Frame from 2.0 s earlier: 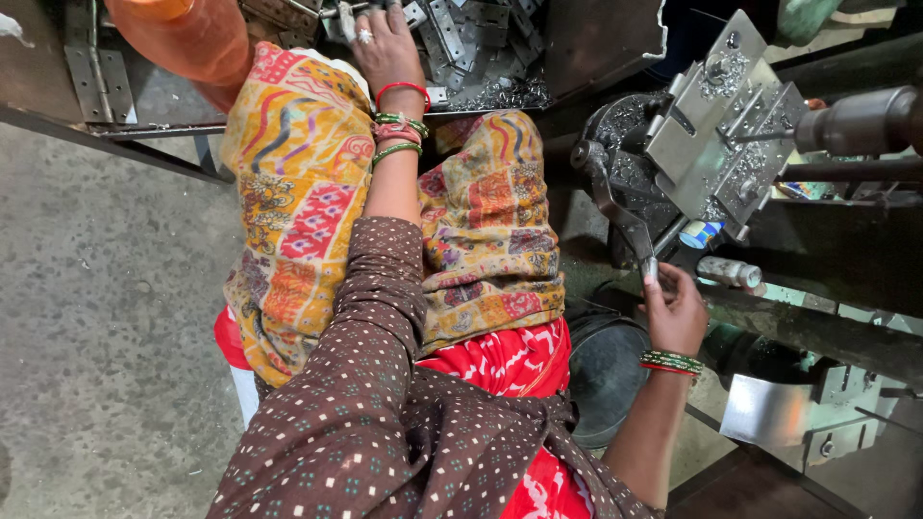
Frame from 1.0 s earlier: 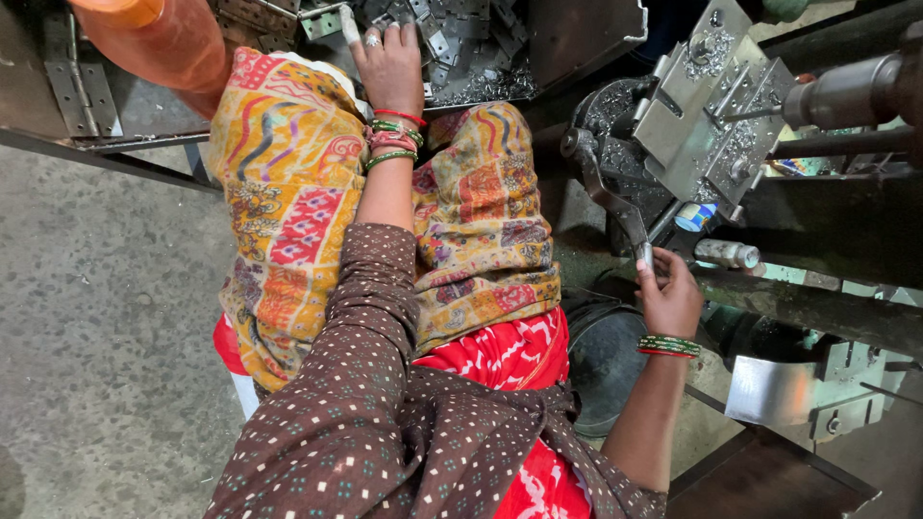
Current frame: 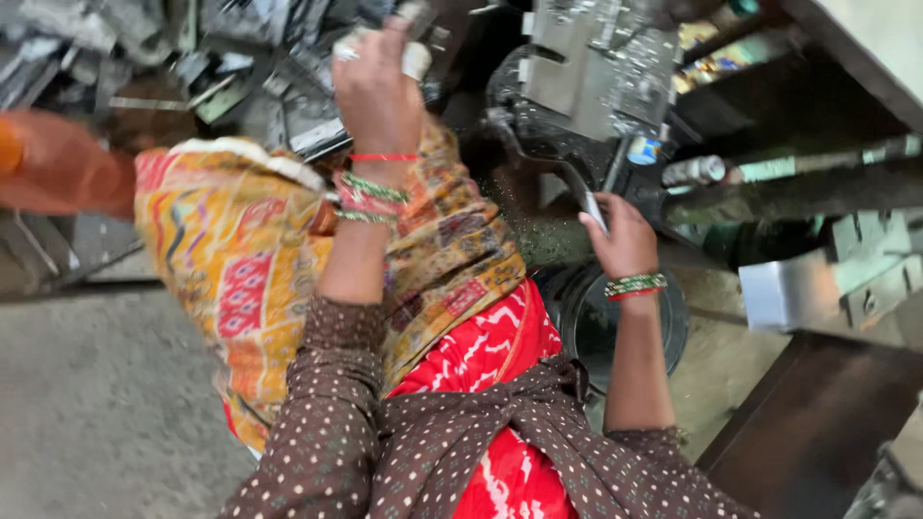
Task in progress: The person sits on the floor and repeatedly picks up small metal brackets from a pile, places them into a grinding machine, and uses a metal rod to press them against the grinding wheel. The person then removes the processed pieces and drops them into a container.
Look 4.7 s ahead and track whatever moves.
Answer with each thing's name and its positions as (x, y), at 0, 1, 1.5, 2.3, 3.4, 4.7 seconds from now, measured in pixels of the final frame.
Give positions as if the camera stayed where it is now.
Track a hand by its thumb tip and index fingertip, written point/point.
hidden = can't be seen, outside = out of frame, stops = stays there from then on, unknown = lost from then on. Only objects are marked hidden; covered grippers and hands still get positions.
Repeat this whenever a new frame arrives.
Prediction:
bent metal lever handle: (555, 166) (572, 183) (553, 208) (562, 206) (579, 197) (556, 205)
steel hinge with holes: (414, 20) (590, 32) (583, 37) (587, 36) (593, 111) (587, 38)
left hand: (406, 54)/(398, 23) (587, 104)/(583, 91) (589, 103)/(581, 101) (592, 97)/(585, 97) (595, 133)/(598, 119) (591, 112)/(582, 102)
right hand: (584, 213)/(599, 198) (577, 224)/(599, 201) (542, 248)/(565, 242) (553, 246)/(591, 226) (607, 211)/(618, 202) (553, 241)/(574, 224)

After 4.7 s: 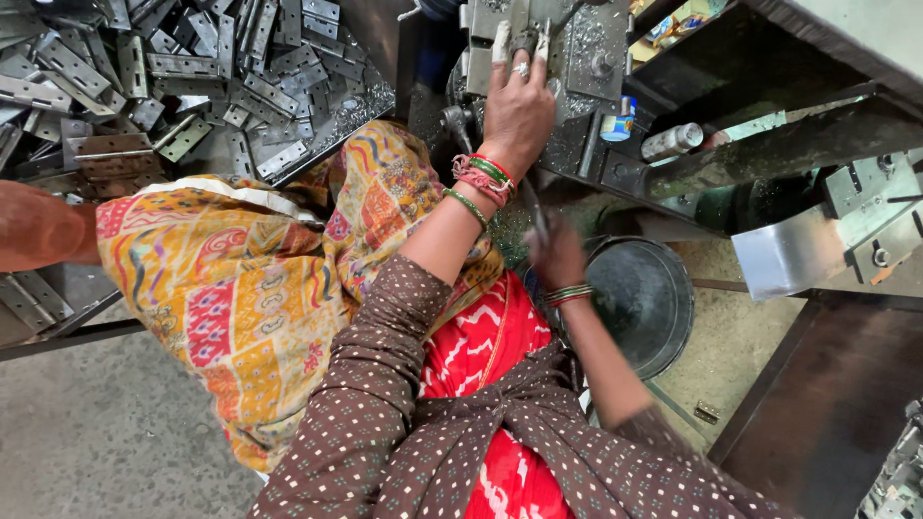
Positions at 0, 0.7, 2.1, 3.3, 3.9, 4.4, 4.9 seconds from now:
bent metal lever handle: (529, 195) (526, 200) (513, 202) (480, 164) (522, 176) stops
steel hinge with holes: (528, 23) (529, 18) (506, 7) hidden hidden hidden hidden
steel hinge with holes: hidden hidden hidden (203, 67) (489, 71) (493, 76) (492, 109)
left hand: (544, 98)/(535, 89) (549, 75)/(542, 69) (534, 63)/(535, 49) (214, 55)/(178, 56) (480, 90)/(474, 53) (460, 99)/(475, 62) (497, 126)/(505, 109)
right hand: (531, 231)/(550, 211) (528, 235)/(548, 226) (520, 236)/(540, 238) (529, 217)/(560, 220) (527, 220)/(559, 215) (525, 221)/(558, 214) (537, 204)/(554, 184)

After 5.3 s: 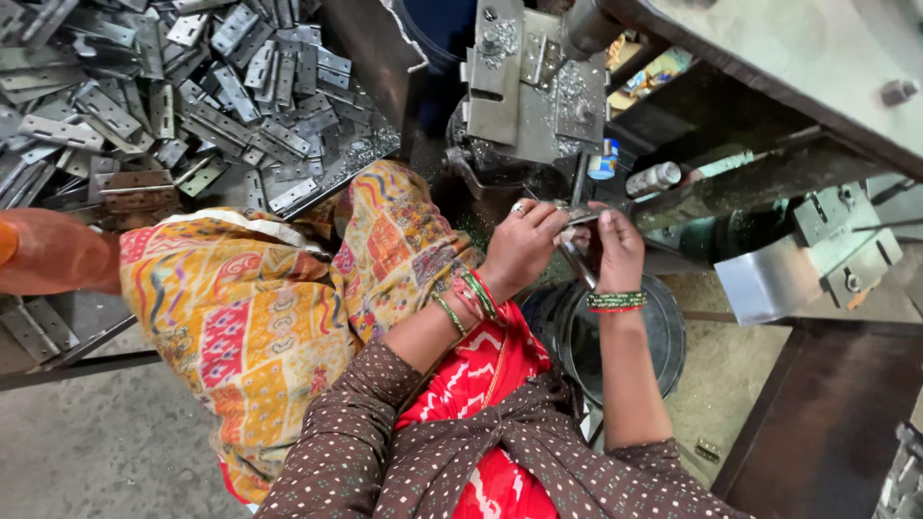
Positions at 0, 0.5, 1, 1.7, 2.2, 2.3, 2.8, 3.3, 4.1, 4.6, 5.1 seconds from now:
bent metal lever handle: (535, 200) (535, 200) (535, 200) (535, 200) (535, 200) (535, 200) (535, 200) (547, 211) (534, 233) (541, 215) (539, 215)
steel hinge with holes: (580, 216) (572, 221) (577, 220) (541, 155) (527, 134) (532, 132) (527, 118) hidden hidden hidden hidden
left hand: (559, 234)/(570, 211) (555, 232)/(560, 209) (549, 227)/(552, 212) (526, 176)/(516, 162) (520, 182)/(488, 146) (536, 177)/(498, 144) (546, 161)/(544, 138) (539, 128)/(538, 117) (543, 125)/(533, 110) (549, 121)/(542, 121) (540, 128)/(538, 123)
right hand: (606, 212)/(595, 205) (596, 218)/(590, 206) (596, 219)/(589, 205) (596, 219)/(592, 203) (596, 219)/(594, 208) (594, 219)/(593, 208) (591, 217)/(591, 207) (563, 235)/(573, 222) (529, 262)/(549, 250) (538, 256)/(561, 247) (539, 261)/(566, 253)

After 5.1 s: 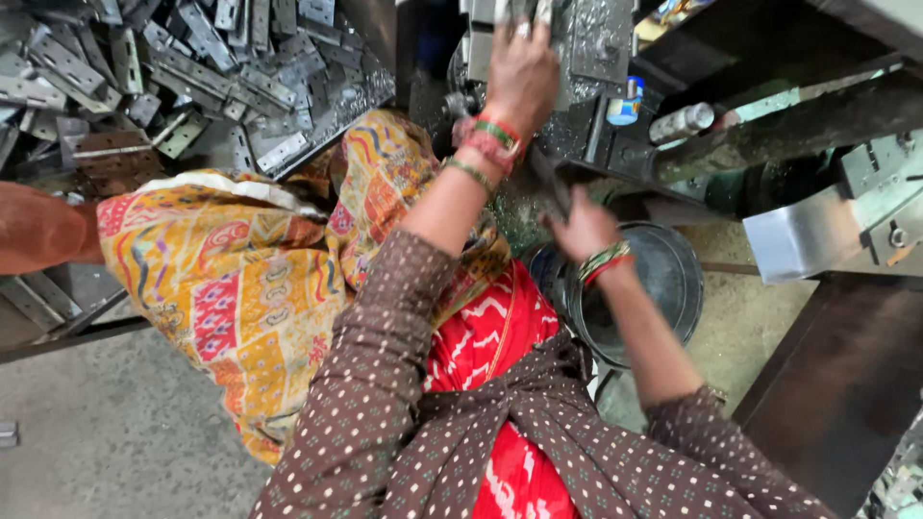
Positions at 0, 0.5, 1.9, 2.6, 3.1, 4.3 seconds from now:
steel hinge with holes: hidden hidden (522, 1) (552, 91) (510, 37) (520, 14)
left hand: (541, 61)/(537, 56) (536, 42)/(534, 37) (531, 41)/(529, 30) (553, 105)/(541, 86) (531, 62)/(531, 46) (548, 74)/(534, 69)
right hand: (545, 215)/(574, 205) (533, 217)/(562, 197) (549, 205)/(570, 192) (584, 179)/(604, 157) (580, 179)/(598, 158) (577, 180)/(589, 167)

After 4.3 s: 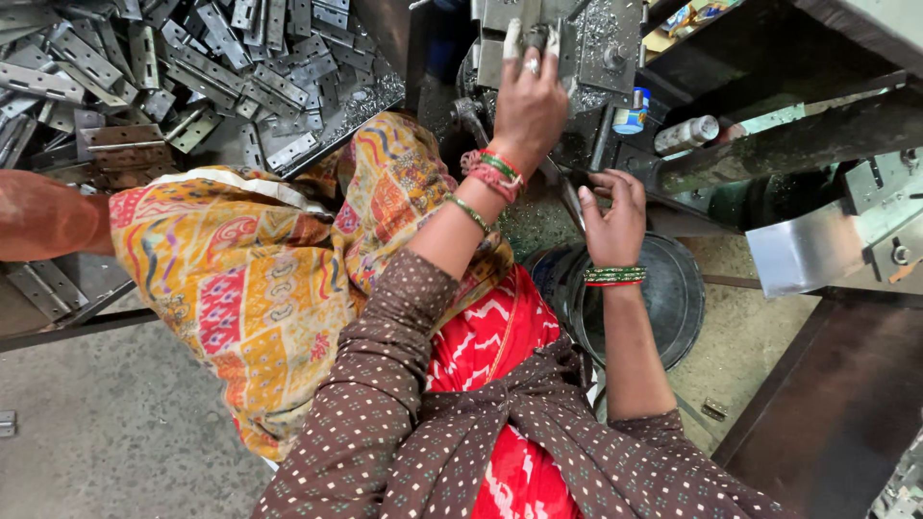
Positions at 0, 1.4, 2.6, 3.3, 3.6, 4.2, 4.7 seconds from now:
bent metal lever handle: (552, 173) (546, 186) (554, 188) (508, 146) (511, 145) (517, 152) (520, 146)
steel hinge with holes: hidden hidden hidden hidden hidden (263, 79) (334, 48)
left hand: (561, 83)/(548, 78) (556, 75)/(549, 76) (566, 52)/(561, 54) (291, 111)/(252, 76) (308, 99)/(269, 70) (295, 83)/(265, 69) (310, 66)/(298, 25)
right hand: (584, 189)/(596, 176) (543, 226)/(568, 223) (545, 235)/(562, 230) (536, 208)/(565, 201) (537, 204)/(562, 199) (538, 207)/(561, 202) (543, 206)/(570, 202)

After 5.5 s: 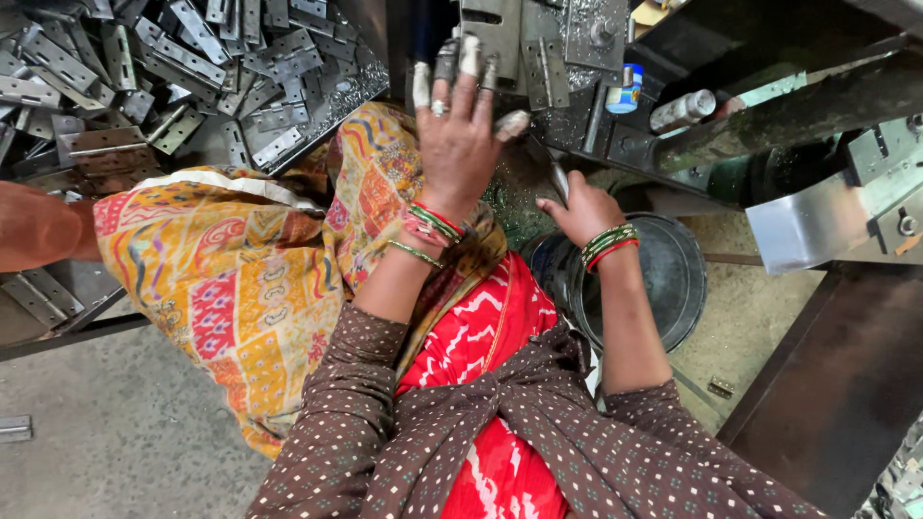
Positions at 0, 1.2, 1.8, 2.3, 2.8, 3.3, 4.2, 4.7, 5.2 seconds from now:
bent metal lever handle: (539, 150) (539, 150) (535, 179) (527, 174) (527, 184) (543, 160) (539, 153) (536, 158) (527, 177)
steel hinge with holes: (545, 72) outside (514, 3) outside outside (540, 63) (513, 34) (513, 3) (513, 1)
left hand: (527, 117)/(489, 61) (530, 56)/(528, 47) (530, 65)/(527, 62) (525, 52)/(522, 51) (530, 32)/(529, 30) (533, 108)/(530, 93) (523, 81)/(495, 35) (536, 65)/(532, 58) (536, 63)/(531, 59)
right hand: (539, 203)/(575, 190) (538, 200)/(575, 188) (537, 215)/(563, 200) (524, 220)/(547, 212) (529, 218)/(551, 209) (545, 193)/(570, 184) (541, 198)/(571, 190) (538, 200)/(569, 188) (524, 221)/(543, 214)

